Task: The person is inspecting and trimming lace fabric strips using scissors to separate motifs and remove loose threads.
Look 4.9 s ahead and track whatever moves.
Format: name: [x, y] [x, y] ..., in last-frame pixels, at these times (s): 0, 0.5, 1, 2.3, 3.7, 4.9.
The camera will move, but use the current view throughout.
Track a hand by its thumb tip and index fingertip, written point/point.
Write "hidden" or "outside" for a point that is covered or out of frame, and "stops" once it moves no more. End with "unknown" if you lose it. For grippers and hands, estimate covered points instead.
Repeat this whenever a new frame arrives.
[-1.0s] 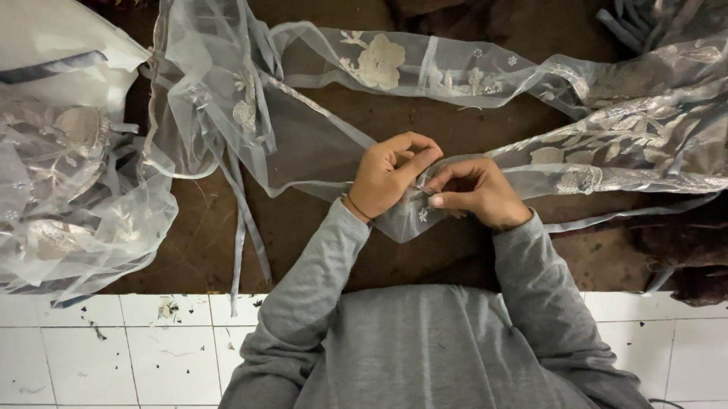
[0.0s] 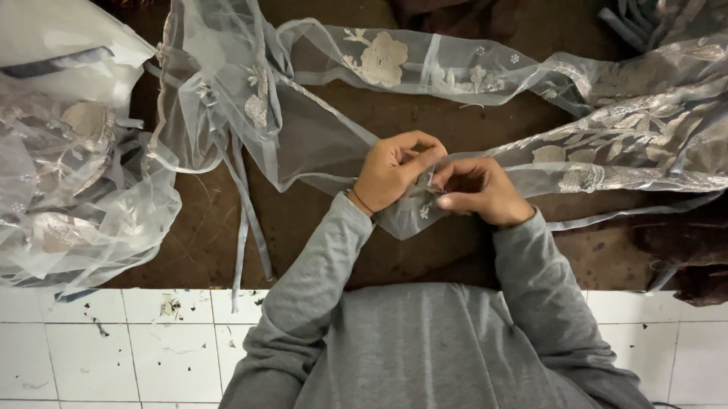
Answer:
sheer embroidered lace garment with straps: [409, 211] [416, 218] [414, 219] [383, 178] [418, 170] [416, 164]
small black thread snips: [457, 186] [478, 201] [470, 196] [496, 196] [427, 217] [438, 208]
left hand: [442, 150]/[444, 149] [436, 148]/[441, 148] [446, 152]/[451, 153] [285, 139]/[288, 130] [368, 209]/[355, 166] [376, 209]/[353, 169]
right hand: [436, 203]/[435, 188] [443, 201]/[449, 194] [435, 197]/[447, 202] [469, 192]/[473, 168] [395, 223]/[411, 199] [385, 207]/[387, 192]

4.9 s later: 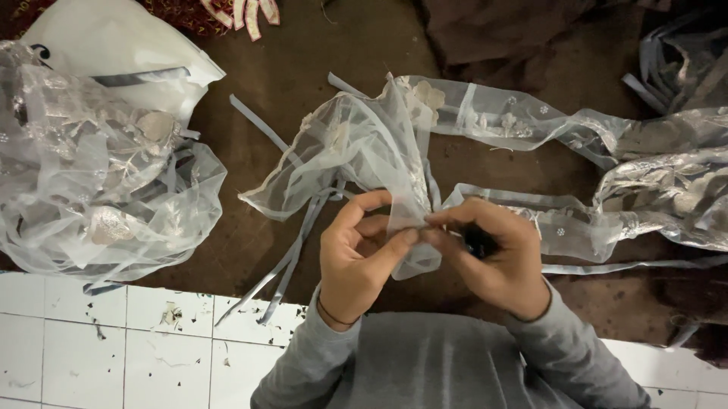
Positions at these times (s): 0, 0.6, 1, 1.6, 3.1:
sheer embroidered lace garment with straps: [457, 198] [454, 217] [462, 206] [463, 220] [499, 203]
small black thread snips: [475, 240] [500, 237] [461, 260] [460, 287] [549, 237]
left hand: [416, 235]/[397, 197] [418, 237]/[398, 198] [421, 243]/[402, 237] [419, 139]/[410, 115] [453, 227]/[458, 229]
right hand: [425, 234]/[429, 220] [466, 232]/[467, 187] [441, 267]/[437, 244] [438, 299]/[418, 274] [586, 217]/[524, 166]

